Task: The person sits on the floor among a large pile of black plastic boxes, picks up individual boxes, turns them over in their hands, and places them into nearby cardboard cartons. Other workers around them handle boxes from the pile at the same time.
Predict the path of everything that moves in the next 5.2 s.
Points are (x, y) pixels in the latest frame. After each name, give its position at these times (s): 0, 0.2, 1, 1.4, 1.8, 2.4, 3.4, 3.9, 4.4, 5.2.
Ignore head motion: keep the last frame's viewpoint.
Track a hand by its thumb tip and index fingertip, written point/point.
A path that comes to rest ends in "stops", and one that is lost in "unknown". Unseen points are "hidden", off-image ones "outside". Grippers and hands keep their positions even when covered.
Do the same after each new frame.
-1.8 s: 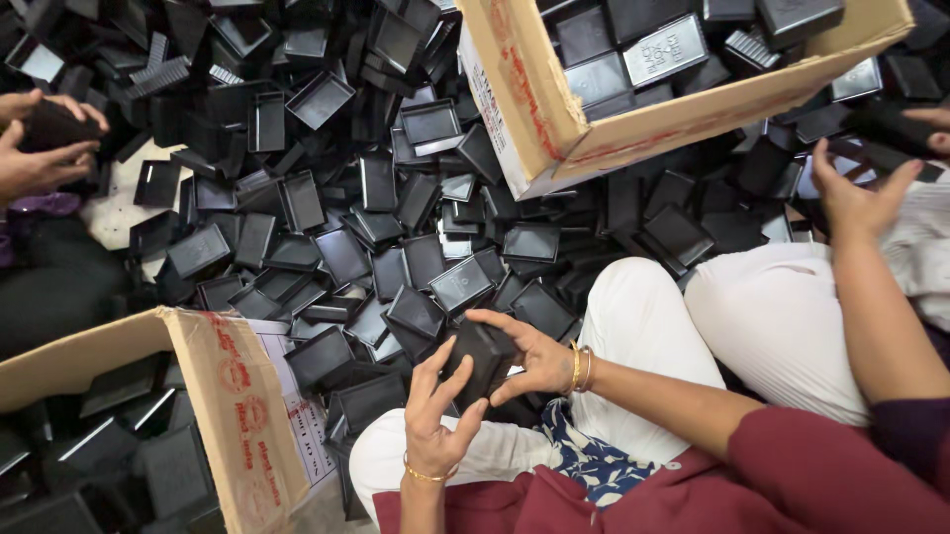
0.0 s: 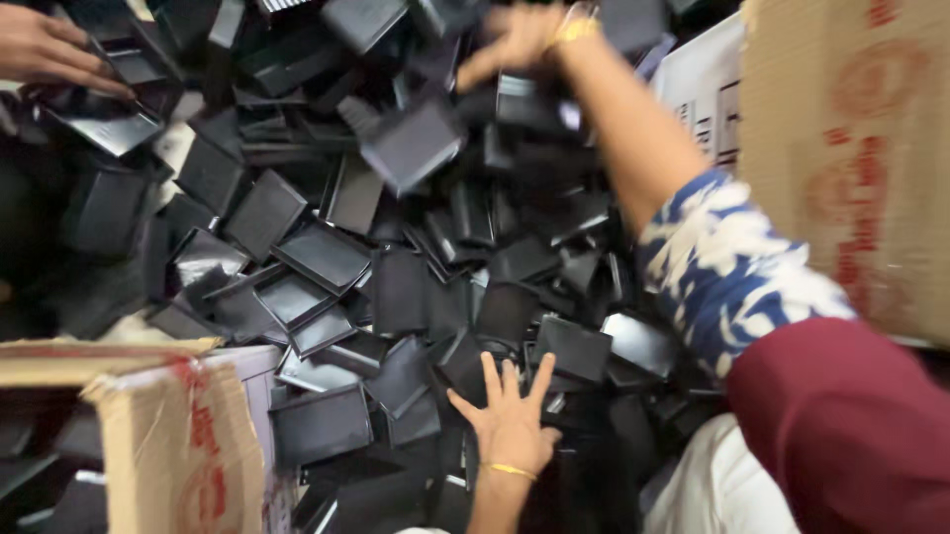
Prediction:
black plastic box base: hidden hidden hidden hidden (595, 284) (676, 402) (669, 464) (594, 473) (624, 528) outside
black plastic box lid: hidden hidden hidden hidden hidden hidden (374, 292) (496, 430) outside outside
left hand: (558, 438)/(550, 349) (527, 410)/(522, 347) (403, 239)/(361, 190) (434, 299)/(412, 265) (408, 317)/(406, 295) (390, 327)/(384, 290) (409, 302)/(380, 275) (498, 464)/(475, 424) outside (411, 356)/(385, 317)
right hand: (484, 93)/(460, 73) (474, 162)/(490, 144) (519, 176)/(550, 116) (511, 293)/(514, 245) (586, 312)/(587, 253) (736, 425)/(717, 404) (724, 436)/(665, 388) (614, 484)/(603, 388) outside/(614, 439) (758, 290)/(887, 211)

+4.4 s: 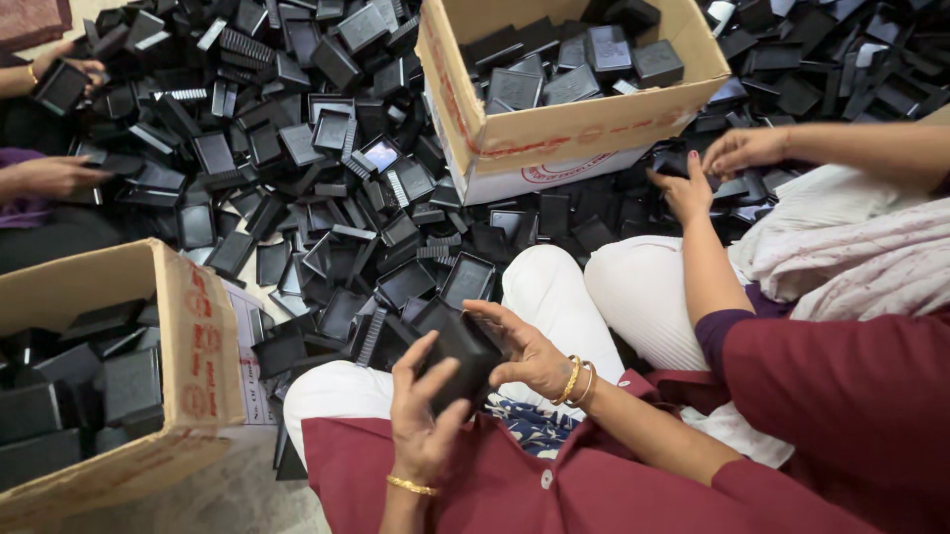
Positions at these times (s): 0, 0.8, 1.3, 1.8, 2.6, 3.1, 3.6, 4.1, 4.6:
black plastic box base: (475, 350) (543, 48) hidden hidden hidden hidden hidden hidden hidden
black plastic box lid: (454, 363) (543, 48) hidden hidden hidden hidden hidden hidden hidden
black plastic box lid: hidden (346, 321) (346, 412) (433, 400) (444, 365) hidden hidden hidden hidden
black plastic box base: hidden (451, 340) (461, 333) (465, 370) (448, 357) hidden hidden hidden hidden
black plastic box lid: hidden hidden hidden hidden hidden (411, 355) (361, 423) (403, 407) (439, 401)
left hand: (464, 405)/(452, 362) (378, 335)/(355, 312) (368, 447)/(353, 413) (467, 423)/(437, 371) (441, 384)/(410, 352) (435, 362)/(401, 351) (370, 435)/(349, 411) (432, 432)/(401, 382) (464, 431)/(445, 382)
right hand: (491, 386)/(466, 307) (484, 184)/(531, 125) (478, 364)/(456, 313) (481, 421)/(441, 336) (472, 355)/(457, 318) (475, 395)/(452, 354) (485, 389)/(463, 318) (489, 402)/(455, 301) (476, 447)/(434, 329)

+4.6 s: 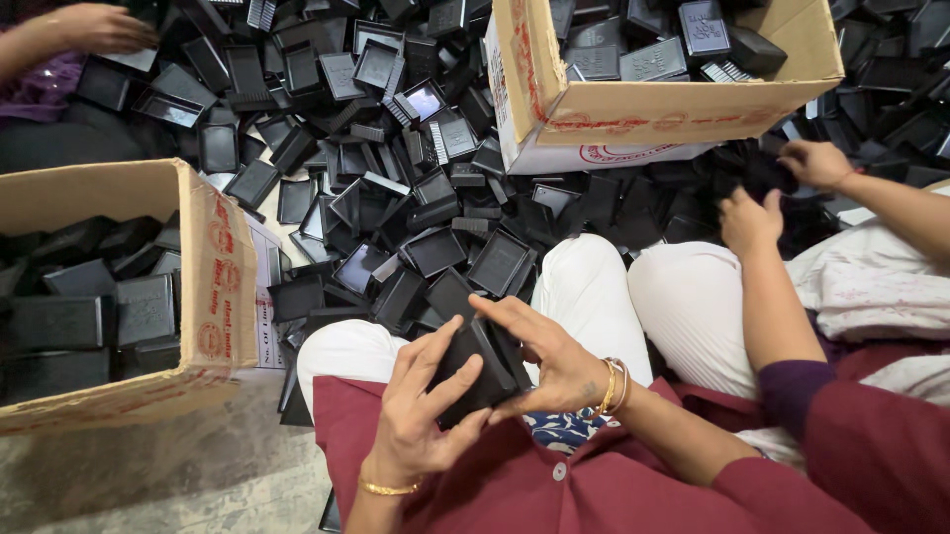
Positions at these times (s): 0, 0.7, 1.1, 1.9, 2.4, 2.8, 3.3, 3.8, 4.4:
black plastic box lid: (465, 374) (471, 366) (631, 31) hidden hidden hidden hidden hidden hidden
black plastic box base: (497, 357) (476, 358) (631, 31) hidden hidden hidden hidden hidden hidden
black plastic box lid: hidden hidden hidden (330, 365) (350, 330) (441, 336) (459, 331) hidden hidden
black plastic box base: (451, 295) (451, 295) (451, 295) (445, 285) (462, 310) (459, 318) (463, 321) hidden hidden
black plastic box lid: hidden hidden hidden hidden hidden hidden (411, 307) (421, 306) (365, 320)
left hand: (485, 408)/(476, 357) (449, 377)/(442, 343) (401, 287)/(399, 277) (300, 343)/(306, 343) (370, 355)/(336, 332) (452, 379)/(431, 319) (461, 349)/(443, 305) (410, 298)/(417, 267) (384, 345)/(356, 322)
right hand: (495, 425)/(469, 298) (503, 375)/(485, 318) (545, 179)/(584, 130) (451, 318)/(469, 293) (474, 332)/(472, 264) (478, 343)/(471, 255) (487, 322)/(470, 286) (482, 272)/(481, 242) (456, 290)/(439, 269)

